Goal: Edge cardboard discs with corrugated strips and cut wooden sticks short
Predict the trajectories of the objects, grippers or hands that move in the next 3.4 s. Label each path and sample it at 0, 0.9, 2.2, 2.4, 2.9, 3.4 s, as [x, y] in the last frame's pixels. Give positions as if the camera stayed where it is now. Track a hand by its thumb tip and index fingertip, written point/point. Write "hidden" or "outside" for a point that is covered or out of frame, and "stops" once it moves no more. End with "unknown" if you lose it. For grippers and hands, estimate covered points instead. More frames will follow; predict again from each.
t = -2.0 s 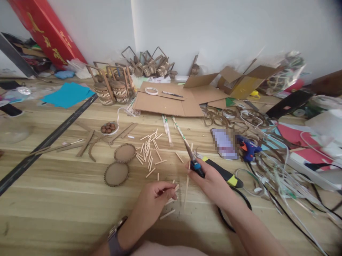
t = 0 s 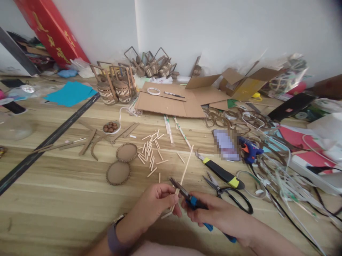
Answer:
right hand: [192, 217]/[185, 214] [192, 218]/[182, 214] [184, 212]/[180, 211] [187, 212]/[182, 212] [188, 213]/[185, 212] [189, 214]/[184, 212]

